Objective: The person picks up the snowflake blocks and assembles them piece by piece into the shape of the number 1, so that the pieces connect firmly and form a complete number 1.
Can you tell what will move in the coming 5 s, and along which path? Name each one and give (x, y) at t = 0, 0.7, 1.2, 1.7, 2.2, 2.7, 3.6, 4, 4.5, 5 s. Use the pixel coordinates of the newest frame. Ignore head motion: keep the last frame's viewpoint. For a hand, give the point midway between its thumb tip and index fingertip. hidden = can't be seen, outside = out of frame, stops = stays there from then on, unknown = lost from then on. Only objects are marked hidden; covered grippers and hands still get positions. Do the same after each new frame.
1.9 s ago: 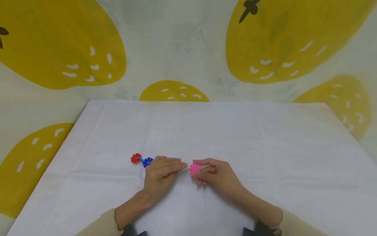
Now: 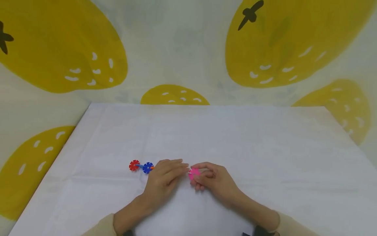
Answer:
multicolored snowflake block chain: (150, 168) (166, 166) (169, 164) (178, 151) (185, 141) (189, 138) (192, 145) (194, 144) (196, 146) (198, 144)
pink snowflake block: (194, 174) (197, 170) (201, 166) (211, 145) (217, 128) (216, 121) (210, 122) (206, 119) (203, 121) (201, 120)
left hand: (190, 171) (138, 156) (144, 158) (149, 155) (157, 155) (164, 159) (176, 171) (187, 175) (195, 178) (200, 175)
right hand: (197, 174) (200, 170) (204, 163) (215, 144) (220, 127) (220, 118) (212, 119) (210, 117) (207, 121) (206, 119)

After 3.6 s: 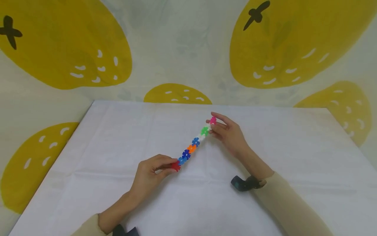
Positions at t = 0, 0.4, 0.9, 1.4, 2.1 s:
multicolored snowflake block chain: (195, 144) (197, 143) (199, 144) (201, 142) (203, 142)
pink snowflake block: (213, 121) (209, 118) (206, 120) (204, 119) (203, 118)
left hand: (180, 169) (190, 173) (198, 176) (203, 173) (207, 172)

